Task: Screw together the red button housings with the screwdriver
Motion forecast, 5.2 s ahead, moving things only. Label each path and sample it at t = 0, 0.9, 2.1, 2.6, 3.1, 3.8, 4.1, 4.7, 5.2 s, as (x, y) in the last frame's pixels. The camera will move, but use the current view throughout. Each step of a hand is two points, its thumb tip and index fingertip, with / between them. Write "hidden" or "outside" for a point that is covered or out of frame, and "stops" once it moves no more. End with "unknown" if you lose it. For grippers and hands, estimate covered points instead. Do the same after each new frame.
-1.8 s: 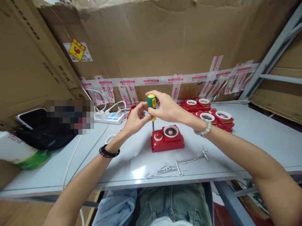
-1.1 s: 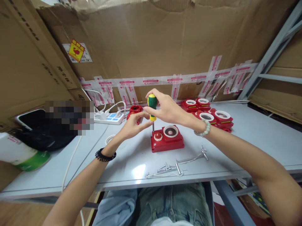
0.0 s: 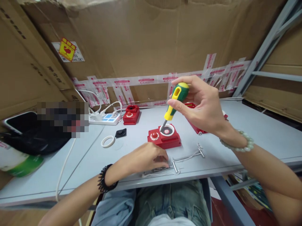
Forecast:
green and yellow screwdriver: (174, 107) (152, 122) (147, 127) (122, 143) (133, 119) (149, 120) (149, 120) (148, 123) (147, 127)
left hand: (169, 167)/(169, 165) (151, 147)/(152, 130) (154, 147)/(153, 135) unknown
right hand: (169, 102)/(171, 87) (146, 121)/(146, 108) (151, 113)/(142, 119) (118, 152)/(124, 134) (129, 123)/(132, 119) (146, 121)/(147, 117) (146, 121)/(148, 114) unknown

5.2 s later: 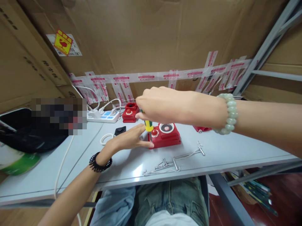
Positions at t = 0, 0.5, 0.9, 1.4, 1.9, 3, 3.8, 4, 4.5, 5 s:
green and yellow screwdriver: (148, 124) (142, 118) (145, 118) (148, 118) (149, 119) (146, 119) (146, 119) (144, 118) (150, 116) (155, 109)
left hand: (154, 145)/(155, 131) (155, 125)/(146, 120) (149, 112)/(151, 103) (152, 113)/(153, 96) (152, 114)/(154, 99) (150, 119)/(154, 104) (149, 113)/(151, 102) (152, 114)/(145, 102) (146, 115)/(143, 102) (152, 138)/(149, 141)
right hand: (141, 116)/(151, 117) (148, 138)/(143, 119) (146, 132)/(150, 129) (146, 131)/(148, 129) (148, 129)/(146, 129) (146, 132)/(143, 127) (150, 131)/(149, 127) (144, 132)/(147, 123) (147, 127)/(147, 124) (151, 120)/(150, 116)

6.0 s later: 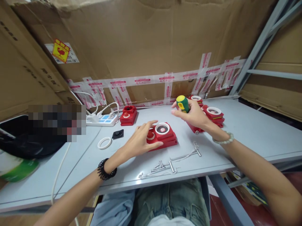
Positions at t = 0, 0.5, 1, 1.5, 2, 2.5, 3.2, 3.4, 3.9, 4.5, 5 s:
green and yellow screwdriver: (183, 105) (186, 105) (192, 99) (189, 102) (182, 113) (175, 131) (190, 123) (190, 130) (169, 154) (178, 138) (174, 143)
red housing cover: (159, 134) (165, 112) (172, 102) (169, 105) (161, 117) (160, 131) (172, 130) (171, 133) (157, 129) (162, 126) (158, 126)
white plastic ring: (162, 129) (170, 105) (178, 97) (175, 99) (166, 111) (160, 128) (159, 130) (156, 131) (155, 128) (153, 124) (150, 128)
black square lens insert: (162, 129) (162, 129) (162, 130) (118, 131) (117, 134) (115, 135) stops
left hand: (163, 144)/(159, 122) (157, 128)/(149, 109) (167, 134)/(165, 129) (122, 131)/(120, 128) (122, 144)/(122, 137) (164, 136)/(168, 118) (164, 147)/(164, 119) (159, 148)/(157, 120) (149, 115)/(151, 126) (153, 135)/(151, 119) (140, 115)/(146, 117)
right hand: (171, 114)/(173, 110) (172, 117)/(179, 113) (175, 107)/(191, 107) (173, 110)/(186, 110) (168, 124)/(169, 109) (166, 137)/(164, 118) (167, 144)/(168, 122) (163, 150)/(164, 121) (166, 134)/(149, 137) (166, 134)/(160, 117) (166, 134)/(155, 124)

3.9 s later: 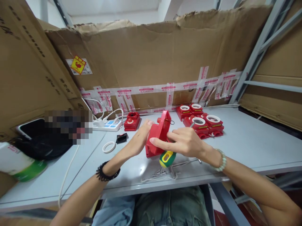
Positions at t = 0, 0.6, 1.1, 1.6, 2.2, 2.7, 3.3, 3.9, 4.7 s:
green and yellow screwdriver: (169, 156) (178, 142) (175, 147) (176, 143) (178, 138) (176, 145) (170, 133) (178, 131) hidden
red housing cover: (159, 132) (164, 130) (161, 130) (162, 131) (163, 130) (161, 131) (162, 122) (168, 122) hidden
white plastic ring: (158, 132) (156, 129) (153, 133) (154, 130) (156, 129) (154, 130) (158, 142) (134, 133) hidden
left hand: (152, 121)/(153, 132) (156, 139)/(154, 124) (144, 121)/(149, 123) (156, 131)/(155, 128) (158, 140)/(158, 119) (155, 133)/(155, 136) (158, 138)/(156, 135) (138, 137)/(135, 128) (138, 142)/(137, 119)
right hand: (167, 138)/(152, 140) (167, 139)/(162, 123) (167, 139)/(158, 129) (168, 138)/(162, 124) (167, 139)/(163, 120) (171, 135)/(161, 127) (164, 130)/(160, 116) (168, 131)/(168, 112) unknown

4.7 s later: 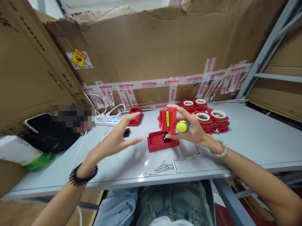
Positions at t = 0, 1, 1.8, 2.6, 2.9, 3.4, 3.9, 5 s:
green and yellow screwdriver: hidden (196, 114) (200, 110) (200, 120) (177, 125) (200, 106) (195, 111) (189, 110)
red housing cover: hidden (166, 136) (148, 113) (145, 112) stops
red housing base: (163, 141) (166, 144) (149, 119) (145, 119) stops
red button housing with white ring: (202, 121) (202, 121) (202, 121) (194, 126) (170, 131) (155, 133) (149, 126) (147, 124)
metal bolts on white string: hidden hidden hidden hidden hidden (168, 138) (162, 138) (160, 138)
left hand: (140, 137)/(139, 114) (163, 147)/(165, 125) (153, 114)/(143, 109) (163, 131)/(163, 119) (164, 137)/(165, 118) (155, 144)/(154, 125) (152, 136)/(145, 120) (149, 135)/(143, 118)

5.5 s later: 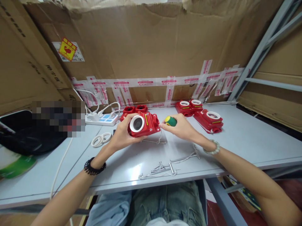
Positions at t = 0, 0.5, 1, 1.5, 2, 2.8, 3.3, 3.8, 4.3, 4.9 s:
green and yellow screwdriver: (171, 122) (169, 123) (167, 123) (166, 125) (162, 139) (203, 150) (200, 138) (177, 118) stops
red button housing with white ring: (144, 124) (144, 124) (144, 126) (146, 127) (136, 121) (147, 132) (153, 137) (158, 137) stops
metal bolts on white string: (158, 139) (157, 140) (158, 139) (157, 140) (150, 141) (191, 156) (192, 159) stops
left hand: (146, 135)/(141, 117) (145, 134)/(141, 116) (144, 134)/(142, 117) (143, 134)/(144, 118) (135, 129)/(134, 114) (146, 142)/(147, 124) (154, 148)/(156, 129) (162, 147)/(160, 130) stops
right hand: (160, 126)/(165, 129) (161, 127)/(167, 131) (160, 127)/(165, 131) (162, 130)/(169, 130) (164, 145)/(164, 143) (208, 155)/(204, 155) (196, 145)/(194, 141) (174, 98)/(177, 111) (171, 97)/(176, 110) (173, 96)/(178, 109)

